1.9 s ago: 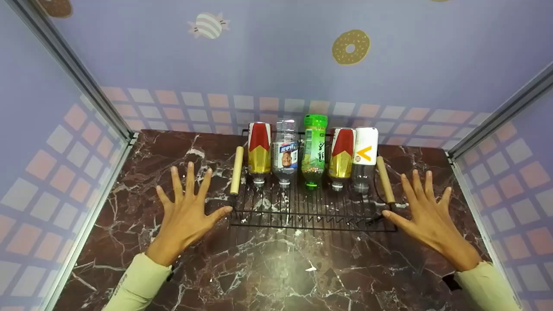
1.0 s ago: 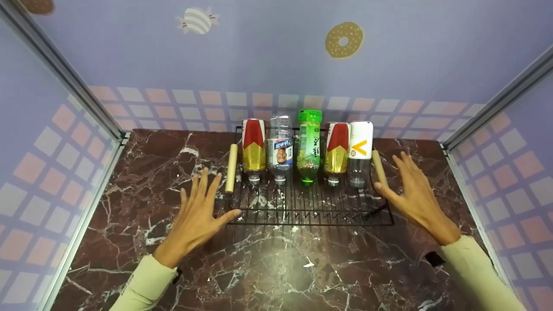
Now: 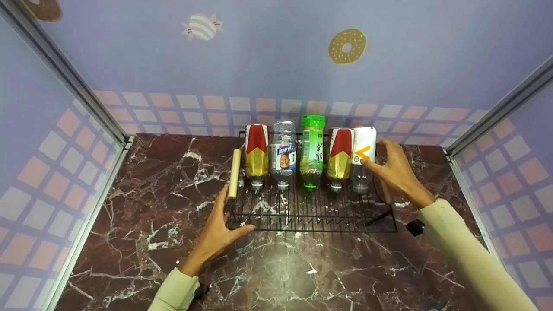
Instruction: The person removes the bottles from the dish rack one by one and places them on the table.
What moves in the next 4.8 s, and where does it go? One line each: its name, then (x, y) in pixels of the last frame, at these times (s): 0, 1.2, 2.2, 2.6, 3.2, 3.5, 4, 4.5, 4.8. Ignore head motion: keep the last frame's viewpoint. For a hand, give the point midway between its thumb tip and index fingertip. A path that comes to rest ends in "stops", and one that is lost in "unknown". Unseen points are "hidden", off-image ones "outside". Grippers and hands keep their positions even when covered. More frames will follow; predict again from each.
clear bottle with white label and orange V: (363, 158) (363, 156) (370, 152) (355, 173) (331, 197) (318, 209) (304, 230) (300, 239) (299, 244)
left hand: (237, 200) (238, 202) (238, 202) (238, 201) (235, 201) (243, 206) (274, 222) (288, 232) (295, 238)
right hand: (369, 147) (360, 148) (370, 146) (355, 169) (329, 196) (317, 209) (305, 226) (301, 236) (297, 241)

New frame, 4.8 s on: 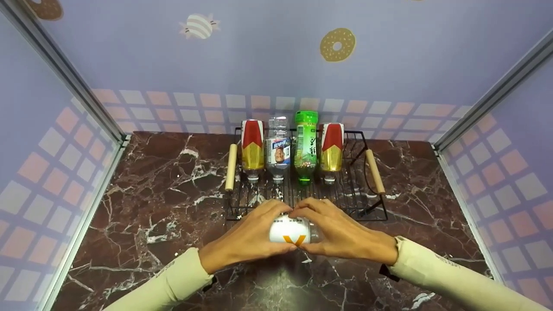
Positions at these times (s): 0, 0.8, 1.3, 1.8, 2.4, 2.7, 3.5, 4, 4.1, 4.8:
clear bottle with white label and orange V: (294, 231) (290, 233) (280, 222) (268, 207) (254, 195) (240, 189) (204, 170) (197, 168) stops
left hand: (290, 226) (288, 232) (274, 223) (262, 209) (247, 198) (234, 191) (202, 173) (195, 170) stops
right hand: (292, 229) (295, 230) (309, 206) (315, 198) (316, 199) (317, 199) (322, 190) (326, 187) (326, 186) (329, 183)

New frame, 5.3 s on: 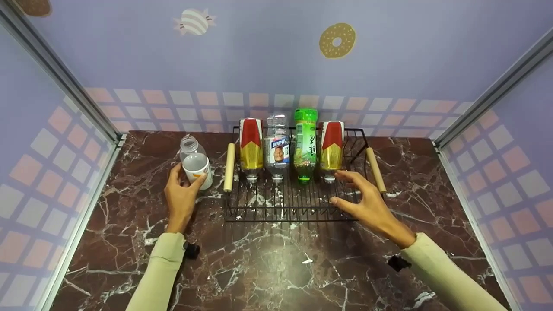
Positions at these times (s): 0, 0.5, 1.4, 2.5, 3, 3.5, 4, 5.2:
left hand: (193, 165) (192, 163) (187, 178) (215, 192) (230, 192) (237, 192) stops
right hand: (330, 183) (333, 182) (339, 180) (341, 171) (340, 165) (341, 161) (338, 155) (336, 144)

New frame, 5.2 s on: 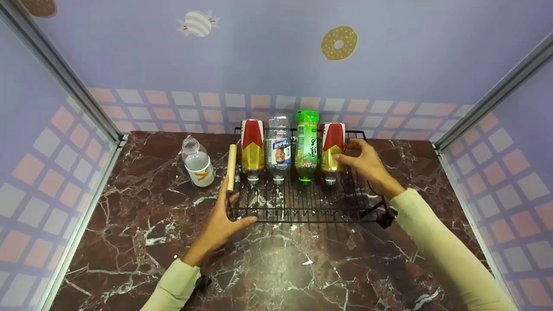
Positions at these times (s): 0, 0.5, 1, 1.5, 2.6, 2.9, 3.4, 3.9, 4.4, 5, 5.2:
bottle with red and gold label: (333, 152) (333, 152) (332, 151) (332, 152) (336, 152) (336, 158) (335, 171) (329, 182) (322, 195) (318, 205) (317, 211)
right hand: (337, 146) (332, 145) (332, 147) (332, 148) (336, 150) (337, 157) (338, 169) (334, 183) (327, 195) (326, 205) (325, 209)

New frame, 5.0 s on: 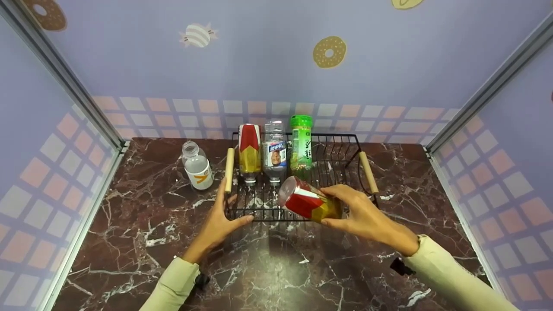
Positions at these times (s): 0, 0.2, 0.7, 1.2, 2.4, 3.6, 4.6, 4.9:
bottle with red and gold label: (311, 202) (310, 207) (307, 219) (303, 226) (298, 238) (295, 241) (270, 220) (255, 213)
left hand: (235, 193) (235, 193) (242, 196) (260, 205) (291, 234) (289, 239) (263, 221) (248, 215)
right hand: (319, 203) (318, 207) (314, 216) (309, 224) (303, 236) (302, 234) (313, 195) (314, 188)

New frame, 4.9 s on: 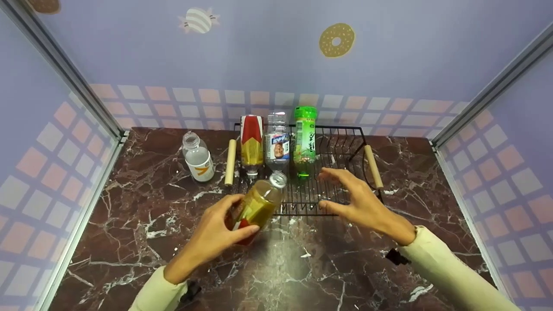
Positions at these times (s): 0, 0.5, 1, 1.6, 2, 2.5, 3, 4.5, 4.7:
bottle with red and gold label: (257, 207) (227, 199) (202, 195) (180, 189) (171, 186) (167, 182) (170, 181) stops
left hand: (250, 209) (221, 201) (200, 196) (181, 189) (170, 186) (165, 182) (168, 180) (192, 201) (199, 200)
right hand: (318, 183) (321, 173) (324, 165) (325, 154) stops

